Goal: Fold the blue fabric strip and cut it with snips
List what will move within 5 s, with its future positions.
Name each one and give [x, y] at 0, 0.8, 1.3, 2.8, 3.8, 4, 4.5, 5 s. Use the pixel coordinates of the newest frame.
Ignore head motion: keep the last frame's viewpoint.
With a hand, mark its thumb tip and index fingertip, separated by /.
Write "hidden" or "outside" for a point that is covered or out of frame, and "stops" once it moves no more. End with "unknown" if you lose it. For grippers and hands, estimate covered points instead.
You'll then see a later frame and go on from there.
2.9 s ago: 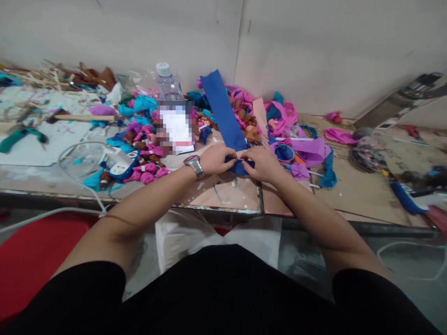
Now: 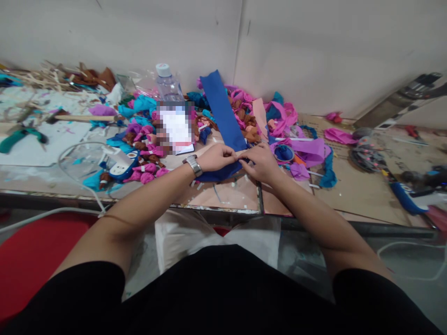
blue fabric strip: [223, 173] [229, 169] stops

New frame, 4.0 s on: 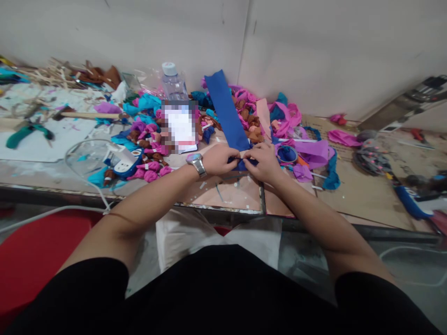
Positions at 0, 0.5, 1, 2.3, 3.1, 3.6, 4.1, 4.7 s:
blue fabric strip: [233, 168] [233, 168] [233, 166] [231, 168] [231, 166] [236, 145] [238, 141] [243, 137]
left hand: [238, 161]/[237, 164] [238, 162]/[237, 165] [240, 164]/[238, 163] [237, 162]/[235, 167] [236, 157]/[238, 160] [229, 135]/[229, 139] [223, 120]/[219, 135] [220, 118]/[221, 136]
right hand: [244, 161]/[243, 161] [243, 160]/[243, 161] [243, 160]/[240, 161] [243, 160]/[238, 159] [245, 158]/[241, 156] [255, 148]/[252, 146] [262, 143]/[258, 142] [269, 137]/[267, 137]

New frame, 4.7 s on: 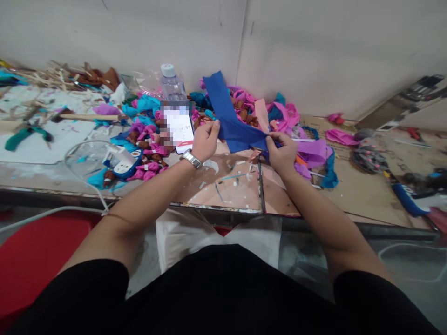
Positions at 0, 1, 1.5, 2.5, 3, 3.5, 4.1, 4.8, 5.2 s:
blue fabric strip: [242, 137] [242, 136] [242, 136] [242, 136] [233, 148] [231, 160] [230, 167] [227, 169] [224, 171]
left hand: [219, 119]/[220, 136] [223, 125]/[232, 142] [233, 134]/[232, 150] [234, 139]/[229, 143] [245, 172]/[230, 174] [244, 162]/[243, 156] [241, 159]/[236, 164] [240, 161]/[233, 167] [239, 163]/[234, 167]
right hand: [268, 137]/[266, 137] [267, 138]/[264, 137] [266, 138]/[264, 138] [266, 138]/[264, 138] [255, 148]/[252, 147] [243, 159]/[240, 159] [242, 160]/[239, 158] [243, 161]/[240, 161] [242, 164]/[238, 161]

